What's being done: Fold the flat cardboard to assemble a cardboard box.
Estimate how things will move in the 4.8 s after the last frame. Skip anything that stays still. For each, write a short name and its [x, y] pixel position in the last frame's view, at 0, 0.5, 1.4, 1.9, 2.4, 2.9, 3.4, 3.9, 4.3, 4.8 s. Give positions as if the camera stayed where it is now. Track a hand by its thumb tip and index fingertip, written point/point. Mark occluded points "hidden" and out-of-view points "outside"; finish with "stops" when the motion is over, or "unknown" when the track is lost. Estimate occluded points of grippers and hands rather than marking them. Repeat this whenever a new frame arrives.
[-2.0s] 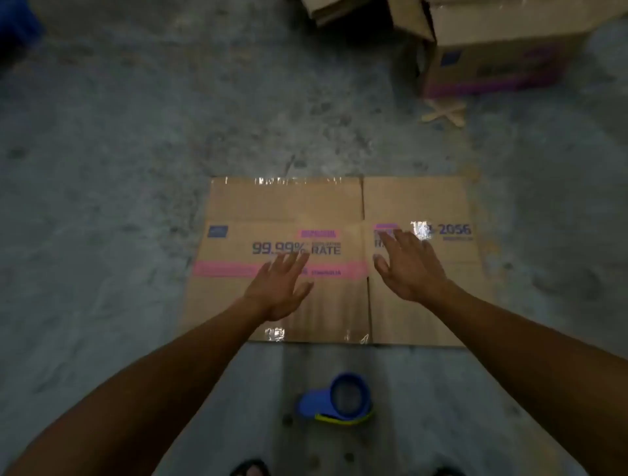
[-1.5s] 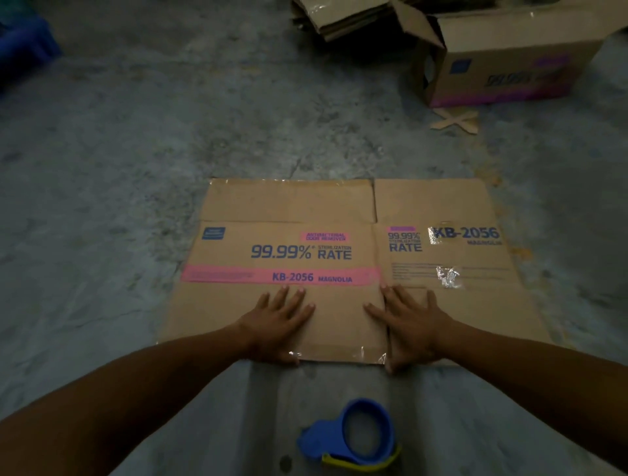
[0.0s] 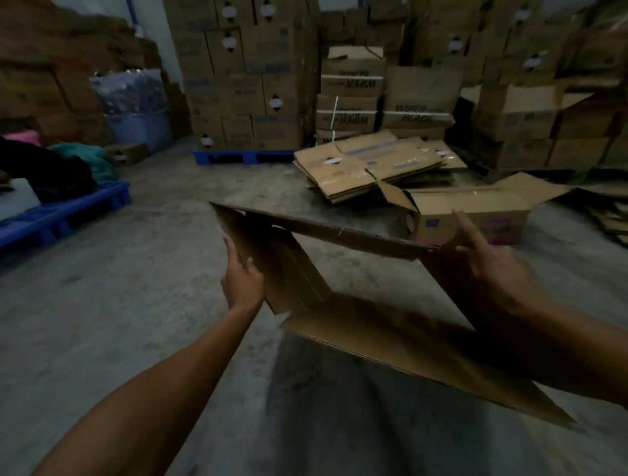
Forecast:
cardboard box with pink stripe: [378, 309] [390, 294] [363, 314] [361, 316] [358, 320] [365, 325] [369, 314] [375, 325] [383, 334] [372, 335]
left hand: [249, 259]/[222, 233] [249, 183]/[259, 174] [266, 238]/[247, 200] [256, 216]/[259, 232] [227, 238]/[252, 249] [187, 236]/[223, 236] [252, 248]/[248, 225] [333, 331]/[325, 293] [329, 341]/[327, 311] [347, 361]/[358, 324]
right hand: [460, 254]/[458, 211] [489, 198]/[486, 187] [469, 231]/[463, 211] [431, 240]/[439, 234] [413, 326]/[421, 300] [386, 235]/[385, 205] [372, 230]/[383, 200] [389, 247]/[398, 227] [399, 255]/[400, 252] [384, 267]/[405, 278]

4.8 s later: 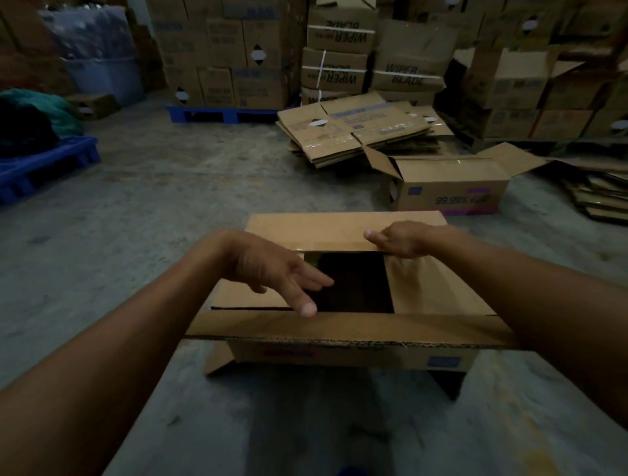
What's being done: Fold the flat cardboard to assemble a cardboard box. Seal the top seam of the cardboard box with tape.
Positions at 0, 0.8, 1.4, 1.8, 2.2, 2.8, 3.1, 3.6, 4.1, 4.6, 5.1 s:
cardboard box with pink stripe: [348, 294] [343, 289] [296, 321] [318, 325] [325, 337] [346, 356] stops
blue and yellow tape dispenser: hidden hidden outside outside outside outside outside [340, 352] [377, 286] [382, 290] [348, 306]
left hand: [319, 317]/[334, 284] [294, 264]/[279, 246] [255, 308]/[242, 287] [283, 320]/[268, 294] [293, 332]/[276, 301] [303, 335]/[284, 304] [304, 336]/[287, 305] [306, 358]/[294, 315] [315, 269]/[318, 293] [336, 273]/[343, 278] [246, 296]/[250, 300]
right hand: [364, 229]/[384, 242] [390, 243]/[400, 230] [352, 301]/[362, 286] [379, 300]/[385, 284] [377, 312]/[386, 295] outside outside [331, 336]/[310, 324] [373, 249]/[350, 246] [376, 254]/[356, 250] [332, 290]/[318, 276]

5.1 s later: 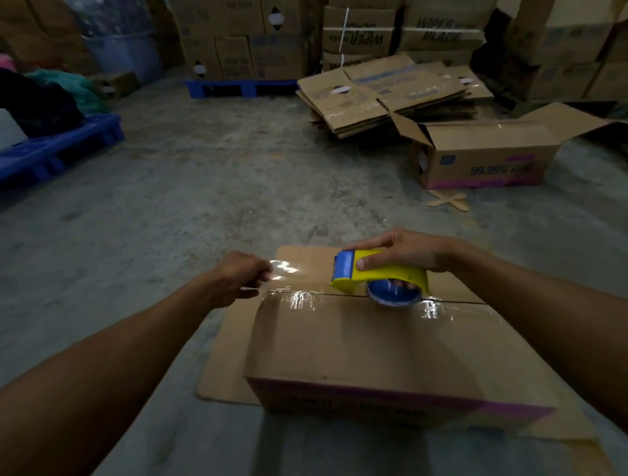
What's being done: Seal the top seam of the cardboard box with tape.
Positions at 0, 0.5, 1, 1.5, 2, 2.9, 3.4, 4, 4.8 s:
cardboard box with pink stripe: [392, 339] [392, 339] [392, 339] [392, 339] [392, 339] [427, 321] [392, 305] stops
blue and yellow tape dispenser: [381, 277] [350, 282] [347, 283] [349, 283] [429, 292] [506, 303] [467, 293] [491, 292] [527, 300]
left hand: [268, 267]/[273, 272] [250, 279]/[257, 286] [264, 291]/[268, 301] [300, 302]/[294, 270] [310, 312]/[301, 280] [377, 320]/[369, 281] [392, 323]/[391, 286] [377, 320]/[380, 280] [422, 324]/[424, 287]
right hand: [361, 262]/[345, 247] [326, 273]/[316, 259] [323, 275]/[314, 262] [321, 276]/[313, 263] [395, 286]/[384, 275] [464, 300]/[448, 288] [423, 290]/[411, 278] [449, 290]/[433, 278] [488, 311]/[462, 285]

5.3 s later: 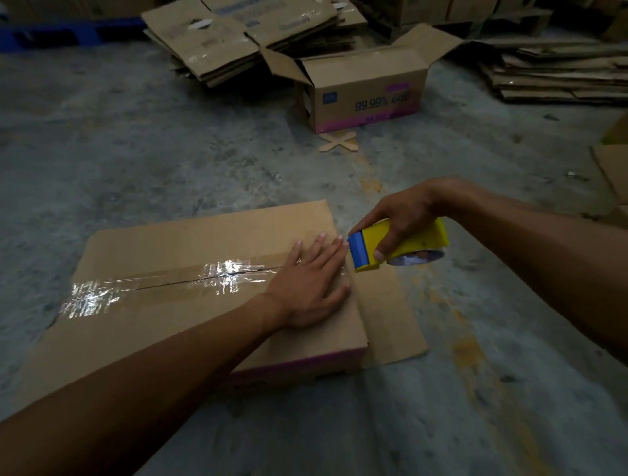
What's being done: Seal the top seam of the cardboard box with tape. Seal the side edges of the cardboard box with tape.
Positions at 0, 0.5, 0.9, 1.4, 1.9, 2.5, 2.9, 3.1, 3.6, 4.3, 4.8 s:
cardboard box with pink stripe: [211, 299] [211, 299] [208, 296] [173, 325] [187, 334] stops
blue and yellow tape dispenser: [399, 243] [421, 261] [401, 239] [377, 216] [361, 220] [357, 244] [323, 240] [309, 237] [295, 235] [296, 239] [345, 299]
left hand: [347, 281]/[344, 239] [352, 282]/[357, 258] [354, 279]/[347, 272] [324, 266]/[311, 267] [305, 199]/[313, 220] [269, 217]/[273, 217] [278, 193]/[275, 196] [269, 197]/[265, 200] [262, 199]/[260, 203] [259, 213]/[270, 205] [262, 219]/[276, 200]
right hand: [376, 257]/[350, 235] [400, 280]/[386, 254] [372, 226]/[370, 211] [366, 185]/[357, 202] [343, 183]/[329, 197] [335, 220]/[322, 218] [296, 214]/[299, 207] [281, 214]/[283, 211] [268, 213]/[273, 212] [266, 217]/[275, 228] [315, 270]/[317, 274]

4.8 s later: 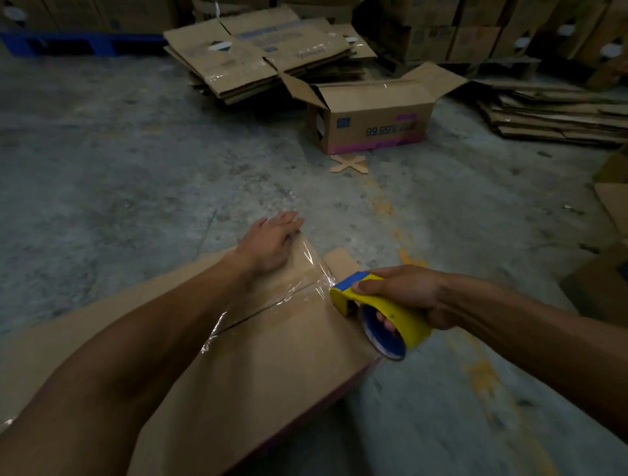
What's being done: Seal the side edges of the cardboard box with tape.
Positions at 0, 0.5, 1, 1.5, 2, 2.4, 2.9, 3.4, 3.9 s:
cardboard box with pink stripe: [201, 358] [204, 339] [200, 333] [195, 329] [203, 322] stops
blue and yellow tape dispenser: [381, 314] [363, 288] [438, 372] [400, 360] [427, 373] [421, 329] [391, 292] [372, 265] [354, 254]
left hand: [290, 234]/[302, 216] [316, 255]/[327, 239] [311, 250]/[326, 234] [349, 284]/[355, 266] [372, 322]/[369, 310] [376, 304]/[367, 289] [326, 261]/[324, 252] [328, 249]/[324, 245] [307, 230]/[307, 220]
right hand: [353, 285]/[351, 289] [336, 261]/[348, 283] [401, 338]/[394, 331] [369, 342]/[377, 329] [392, 346]/[399, 342] [389, 309]/[400, 312] [368, 271]/[376, 261] [354, 243]/[366, 228] [331, 230]/[342, 212]

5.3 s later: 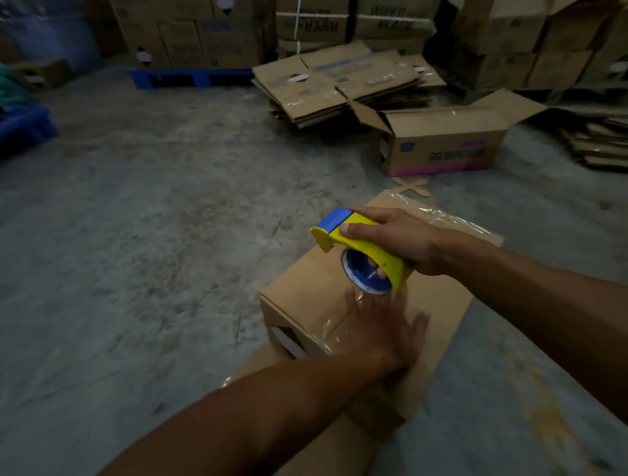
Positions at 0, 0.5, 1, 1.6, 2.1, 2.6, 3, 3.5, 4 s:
cardboard box with pink stripe: [368, 309] [384, 315] [384, 315] [384, 315] [384, 315] [384, 315] [384, 315] [390, 297] [373, 269]
blue and yellow tape dispenser: [363, 250] [403, 228] [440, 248] [390, 303] [391, 343] [391, 345] [391, 340] [474, 380] [406, 331]
left hand: [428, 310]/[401, 278] [382, 257]/[386, 252] [379, 225]/[385, 245] [295, 248]/[298, 254] [281, 283]/[283, 286] [273, 289]/[255, 291] [322, 337]/[330, 286] [327, 317]/[335, 268] [339, 307]/[353, 270]
right hand: [341, 227]/[334, 212] [391, 195]/[374, 189] [427, 220]/[407, 200] [370, 282]/[355, 264] [359, 319]/[351, 296] [354, 324]/[349, 299] [353, 320]/[351, 301] [432, 354]/[422, 328] [376, 308]/[378, 291]

